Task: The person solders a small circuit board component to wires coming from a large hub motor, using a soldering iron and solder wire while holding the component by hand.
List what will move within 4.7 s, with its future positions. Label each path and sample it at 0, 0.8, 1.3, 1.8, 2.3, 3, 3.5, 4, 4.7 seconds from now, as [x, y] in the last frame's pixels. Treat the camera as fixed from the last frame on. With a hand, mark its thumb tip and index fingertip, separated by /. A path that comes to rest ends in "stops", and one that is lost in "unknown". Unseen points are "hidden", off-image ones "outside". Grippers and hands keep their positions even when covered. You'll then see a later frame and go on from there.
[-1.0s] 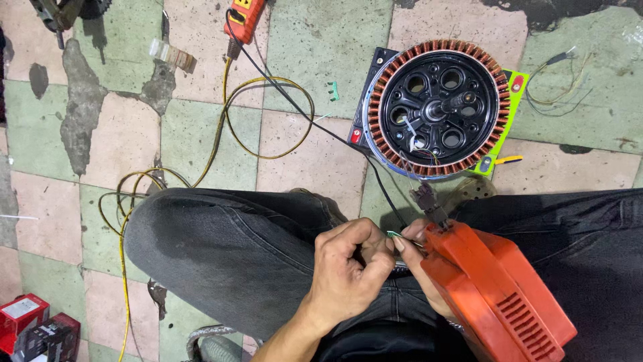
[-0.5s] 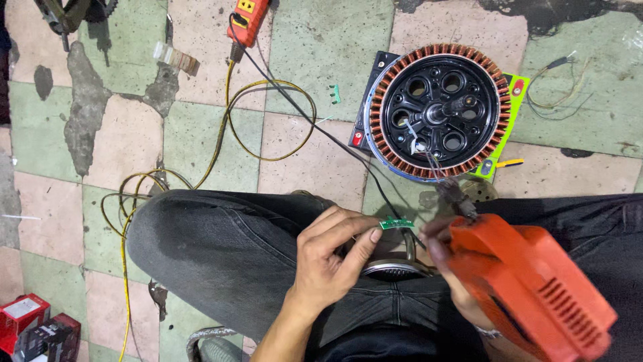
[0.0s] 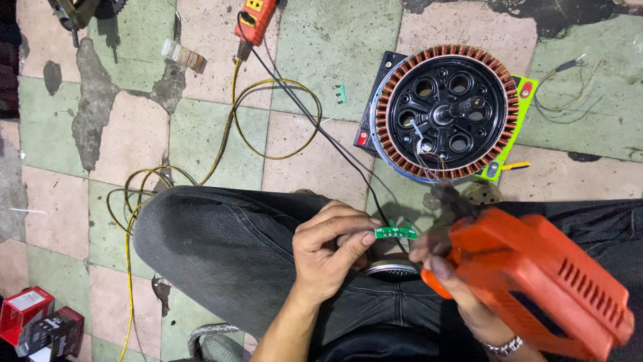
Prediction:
orange soldering gun: [532, 278] [524, 234] [525, 232] [533, 270] [539, 306] [533, 311] [532, 316] [547, 303] [545, 294]
small green circuit board: [396, 233] [399, 239] [401, 237] [398, 231] [386, 216] [388, 223] [379, 224] [374, 240] [370, 246]
left hand: [374, 234]/[373, 222] [382, 238]/[381, 225] [385, 239]/[382, 228] [378, 235]/[376, 224] [368, 228]/[363, 216] [370, 229]/[364, 217] [367, 237]/[358, 225] [364, 249]/[355, 236] [365, 252]/[352, 243]
right hand: [426, 265]/[429, 247] [423, 249]/[464, 188] [425, 248]/[458, 188] [452, 265]/[493, 214] [478, 282]/[503, 234] [476, 287]/[498, 240] [472, 289]/[494, 244] [472, 290]/[494, 247] [466, 291]/[488, 249]

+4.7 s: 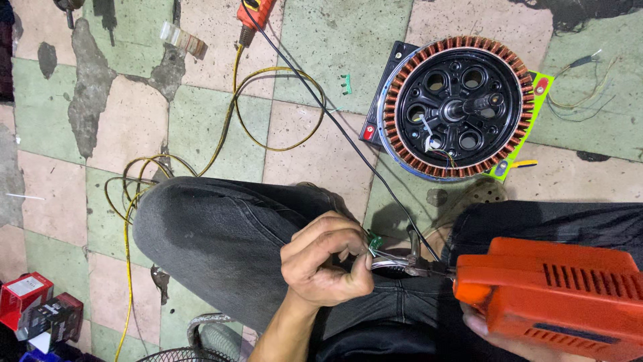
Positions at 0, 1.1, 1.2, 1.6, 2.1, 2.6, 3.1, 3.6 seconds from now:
orange soldering gun: [548, 292] [563, 294] [561, 288] [527, 258] [525, 263] [528, 267] [535, 267] [509, 277]
small green circuit board: [375, 242] [384, 242] [393, 249] [413, 251] [414, 250] [412, 247] [415, 248] [411, 258]
left hand: [369, 249]/[356, 239] [374, 247]/[366, 237] [382, 246]/[379, 235] [399, 251]/[403, 242] [407, 255]/[407, 243] [411, 250]/[410, 242] [405, 254]/[407, 245] [406, 262]/[403, 247]
right hand: [467, 286]/[492, 245] [455, 287]/[478, 248] [449, 285]/[472, 243] [411, 268]/[428, 236] [418, 267]/[431, 243] [425, 273]/[435, 244] [422, 271]/[439, 240] [417, 269]/[423, 245]

